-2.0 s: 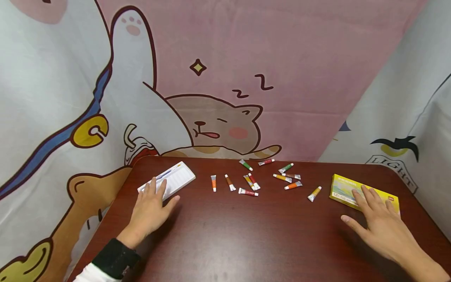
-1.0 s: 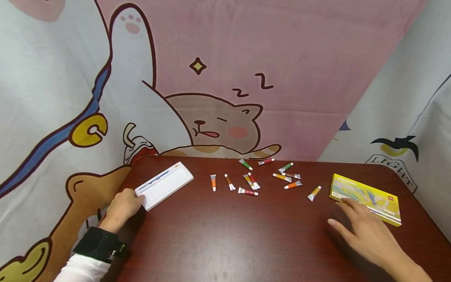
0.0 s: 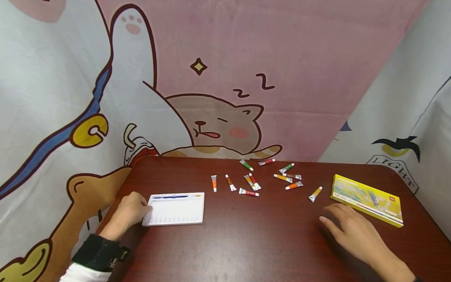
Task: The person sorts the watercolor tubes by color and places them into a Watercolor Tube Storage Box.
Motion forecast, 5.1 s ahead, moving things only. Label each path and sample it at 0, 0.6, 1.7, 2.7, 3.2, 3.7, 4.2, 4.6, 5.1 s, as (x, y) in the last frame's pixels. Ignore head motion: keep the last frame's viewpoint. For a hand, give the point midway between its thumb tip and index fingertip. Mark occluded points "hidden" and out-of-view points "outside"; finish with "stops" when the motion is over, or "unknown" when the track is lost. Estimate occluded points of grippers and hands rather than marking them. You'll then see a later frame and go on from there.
white plastic paint tray with brush: (175, 209) (191, 217) (227, 220) (251, 222) (260, 221) (264, 221) stops
left hand: (145, 214) (162, 219) (194, 223) (219, 222) (228, 221) (233, 221) (234, 222) (234, 222) (232, 212)
right hand: (324, 216) (312, 219) (284, 221) (280, 222) (288, 223) (293, 223) stops

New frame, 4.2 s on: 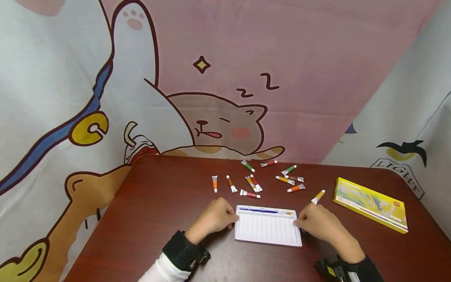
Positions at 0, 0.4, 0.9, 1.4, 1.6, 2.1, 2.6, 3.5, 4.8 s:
orange paint tube: (215, 183) (215, 183) (215, 183) (215, 183) (216, 183) (217, 183) (224, 188) (241, 216) (242, 224)
left hand: (235, 224) (235, 224) (232, 214) (215, 188) (212, 187) (213, 191) (220, 194) (235, 222) (239, 232)

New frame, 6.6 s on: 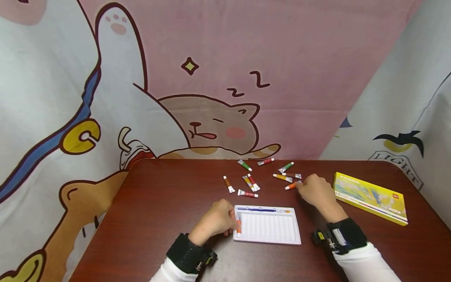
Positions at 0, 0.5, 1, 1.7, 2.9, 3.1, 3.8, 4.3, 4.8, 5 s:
orange paint tube: (293, 186) (292, 191) (294, 194) (267, 205) (248, 208) (247, 211) (244, 218) (244, 221) stops
left hand: (235, 229) (235, 230) (237, 214) (261, 211) (247, 216) unknown
right hand: (301, 192) (297, 192) (294, 192) (266, 206) (299, 227) (299, 231) stops

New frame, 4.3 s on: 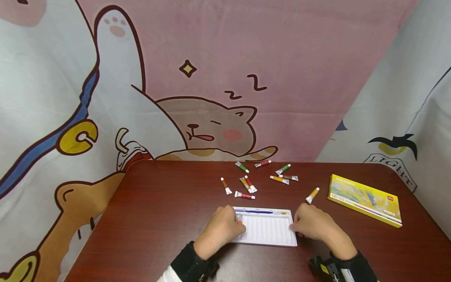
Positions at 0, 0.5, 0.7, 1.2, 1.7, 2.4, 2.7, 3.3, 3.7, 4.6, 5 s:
left hand: (233, 231) (235, 233) (237, 235) (237, 235) (237, 234) (237, 235) (236, 235) (236, 235) (237, 231) (226, 190) (221, 191)

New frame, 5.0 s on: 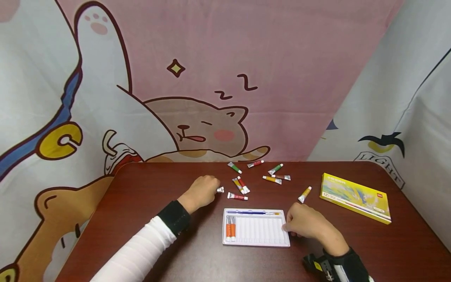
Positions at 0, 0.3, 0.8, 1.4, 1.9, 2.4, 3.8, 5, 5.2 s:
light brown paint tube: (218, 190) (217, 191) (215, 193) (218, 205) (229, 218) (236, 223) (237, 226) stops
left hand: (214, 193) (215, 196) (214, 197) (215, 210) (224, 223) (231, 232) (233, 236) stops
right hand: (287, 232) (287, 233) (287, 233) (287, 233) (287, 233) (287, 233) (287, 233) (286, 231) (285, 217)

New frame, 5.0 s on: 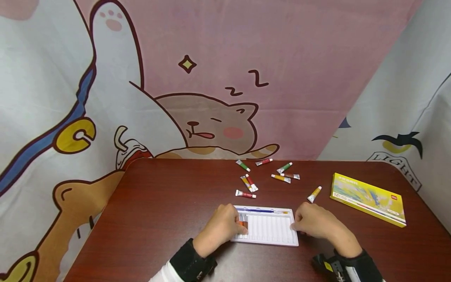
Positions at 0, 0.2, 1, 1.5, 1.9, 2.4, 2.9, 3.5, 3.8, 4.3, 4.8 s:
dark brown paint tube: (291, 175) (291, 175) (290, 175) (290, 177) (293, 178) (275, 200) (259, 219) (254, 214) (251, 212) (250, 218) (250, 220)
left hand: (241, 234) (241, 234) (241, 235) (241, 234) (244, 231) (257, 209) (264, 223) (255, 220) (250, 218) (242, 227) (243, 231)
right hand: (295, 230) (294, 216) (297, 178) (298, 182) (300, 181) (284, 199) (267, 217) (286, 211) (295, 225) (295, 230) (295, 230)

